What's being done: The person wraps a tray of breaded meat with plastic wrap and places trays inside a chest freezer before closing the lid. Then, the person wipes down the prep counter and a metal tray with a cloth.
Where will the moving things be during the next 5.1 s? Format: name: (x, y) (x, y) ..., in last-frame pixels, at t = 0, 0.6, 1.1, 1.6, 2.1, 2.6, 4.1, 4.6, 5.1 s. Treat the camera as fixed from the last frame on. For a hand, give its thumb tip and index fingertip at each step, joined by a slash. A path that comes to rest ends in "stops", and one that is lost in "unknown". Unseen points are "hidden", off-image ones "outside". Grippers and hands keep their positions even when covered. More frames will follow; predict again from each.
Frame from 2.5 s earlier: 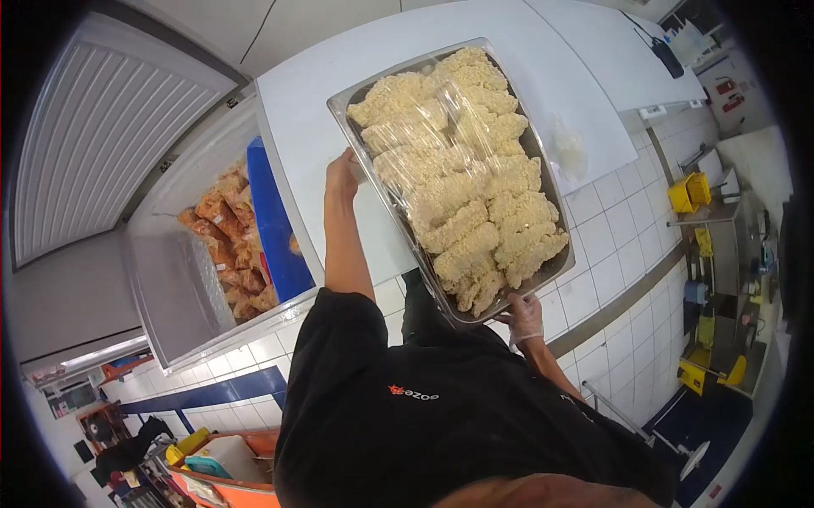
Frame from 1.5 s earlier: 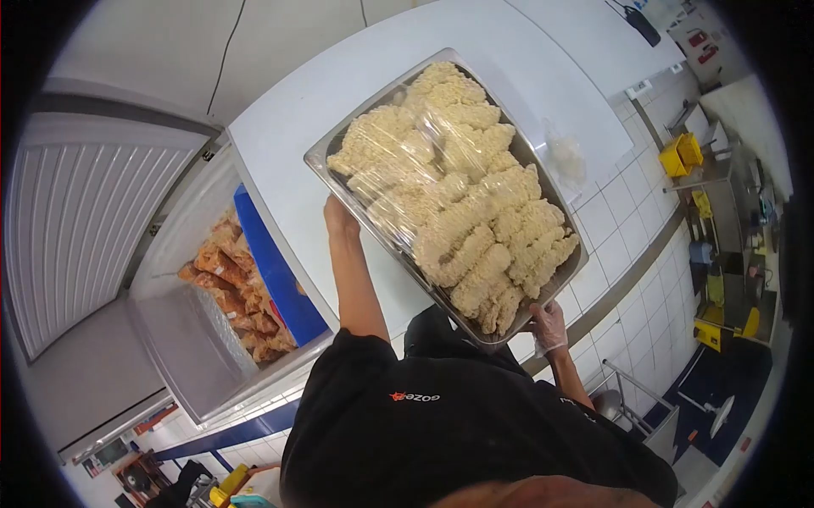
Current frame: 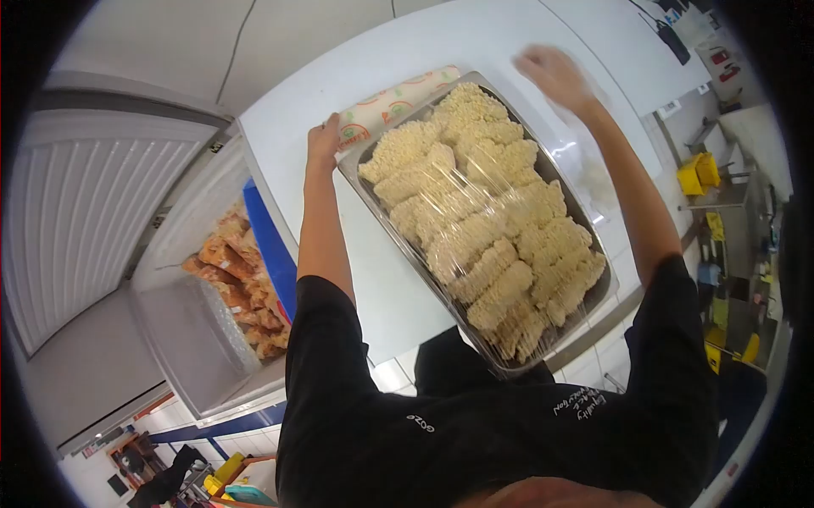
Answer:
steel tray of breaded meat: (481, 222) (481, 222) (481, 222) (481, 222) (481, 222) (481, 222) (489, 237) (493, 231) (501, 237)
roll of plastic wrap: (394, 107) (398, 42) (567, 171) (624, 364) (595, 366) (579, 342) (450, 476) (738, 138) (555, 62)
left hand: (337, 114)/(344, 123) (341, 21)/(347, 38) (534, 229)/(524, 213) (595, 416)/(580, 403) (576, 402)/(562, 394) (548, 371)/(538, 365) (471, 503)/outside (727, 114)/(724, 82) (570, 33)/(564, 24)
right hand: (517, 64)/(530, 72) (433, 12)/(428, 19) (612, 112)/(592, 108) (677, 329)/(666, 312) (635, 337)/(632, 335) (562, 390)/(559, 377) (615, 298)/(603, 292) (631, 271)/(621, 260) (581, 318)/(569, 315)

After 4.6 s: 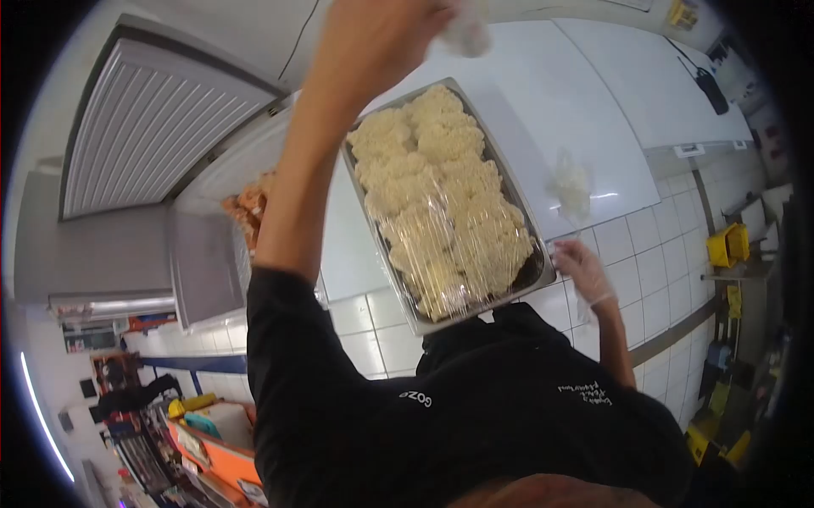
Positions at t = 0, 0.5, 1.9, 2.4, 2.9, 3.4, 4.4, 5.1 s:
steel tray of breaded meat: (443, 203) (448, 207) (450, 209) (393, 281) (359, 288) (352, 288) (332, 290) (355, 276)
roll of plastic wrap: (460, 23) (506, 66) (780, 232) stops
left hand: (458, 16)/outside (520, 41)/(518, 34) (360, 134)/(362, 135) (282, 283)/(292, 281) (260, 272)/(267, 270) (260, 266)/(267, 268) (235, 285)/(246, 284) (275, 306)/(286, 309)
right hand: (561, 256)/(557, 249) (499, 291)/(494, 291) (527, 290)/(521, 287) (520, 303)/(523, 296) (480, 306)/(491, 301) (494, 295)/(492, 299) (468, 244)/(467, 246) (439, 217)/(449, 219)

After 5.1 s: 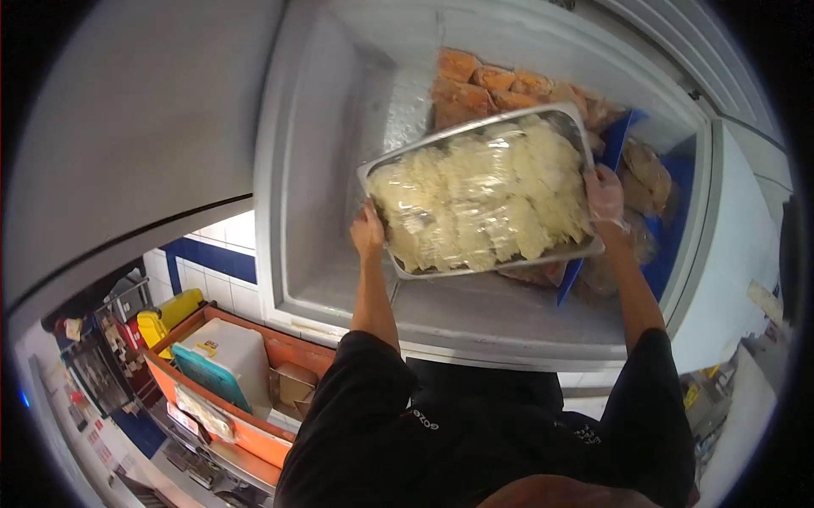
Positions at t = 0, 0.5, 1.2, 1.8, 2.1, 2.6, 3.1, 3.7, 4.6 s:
steel tray of breaded meat: (481, 193) (466, 188) (399, 166) (394, 183) stops
left hand: (368, 200)/(371, 208) (366, 230)/(373, 236) (380, 257)/(382, 262) (410, 241)/(398, 236) (508, 356)/(505, 338) (557, 454)/(535, 429) (465, 486)/(454, 477) (446, 498)/(440, 492) (263, 454)/(261, 457)
right hand: (589, 172)/(589, 176) (528, 131)/(534, 126) (396, 84)/(402, 77) (527, 225)/(529, 210) (619, 321)/(623, 317) (644, 346)/(647, 342) (570, 372)/(575, 358) (434, 421)/(427, 412) (204, 404)/(206, 394)

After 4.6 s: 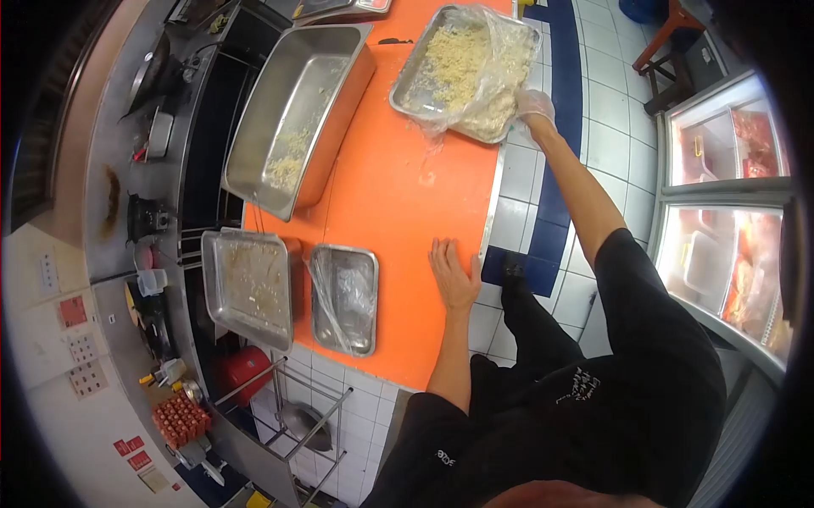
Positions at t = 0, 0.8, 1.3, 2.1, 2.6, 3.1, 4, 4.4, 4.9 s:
steel tray of crumbs with plastic cover: (466, 72) (482, 89) (462, 89) (635, 396) (613, 459) (636, 450) (671, 349) (665, 341) (663, 339)
left hand: (474, 256)/(454, 240) (473, 251)/(453, 237) (474, 251)/(454, 238) (513, 304)/(500, 285) (628, 436)/(624, 424) (658, 408)/(662, 398) (665, 385)/(667, 379) (665, 387)/(667, 381) (667, 392)/(667, 386)
right hand: (514, 93)/(523, 98) (522, 92)/(518, 95) (503, 100)/(504, 98) (632, 442)/(637, 423) (592, 488)/(595, 478) (620, 476)/(620, 469) (677, 374)/(670, 367) (665, 371)/(661, 374) (640, 415)/(637, 413)

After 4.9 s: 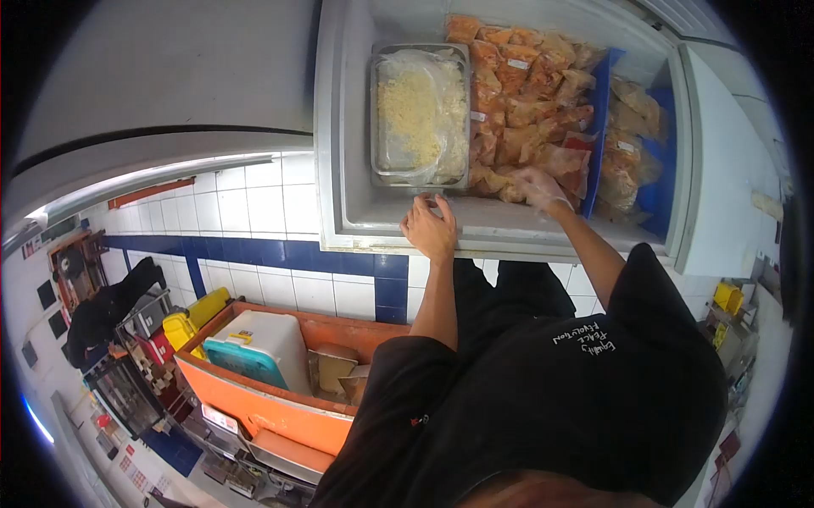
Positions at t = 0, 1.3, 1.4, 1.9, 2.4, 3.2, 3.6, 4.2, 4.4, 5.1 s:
white chest freezer lid: hidden hidden hidden hidden hidden (754, 110) (736, 252) (674, 229) (652, 244) (652, 244)
right hand: (519, 181)/(520, 178) (620, 225)/(620, 220) (624, 223)/(623, 218) unknown

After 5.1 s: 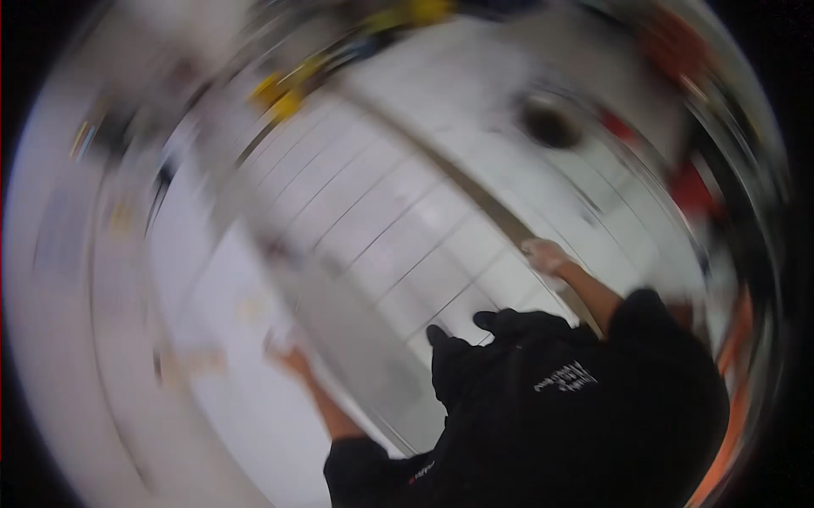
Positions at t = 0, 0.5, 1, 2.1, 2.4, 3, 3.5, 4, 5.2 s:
crumpled translucent wiping cloth: (252, 309) (388, 377) (579, 428) outside outside (697, 485) (712, 456) (703, 471) (725, 452)
deep steel pan: hidden (743, 419) (743, 419) (743, 419) (743, 419) (743, 419) (743, 419) (743, 421) outside
small steel tray with plastic liner: hidden (720, 401) (720, 401) (720, 401) (720, 402) (701, 387) (717, 409) stops
left hand: (293, 334)/(278, 334) (307, 242)/(297, 236) (580, 455)/(598, 447) (715, 428)/(724, 419) (715, 427)/(726, 413) (710, 402)/(715, 384) (717, 436)/(721, 428) (738, 435)/(734, 434) outside
right hand: (531, 260)/(530, 256) (535, 439)/(535, 441) (576, 498)/(584, 486) outside outside (711, 484)/(708, 485) (718, 460)/(717, 459) (712, 479)/(714, 475) (726, 458)/(727, 453)

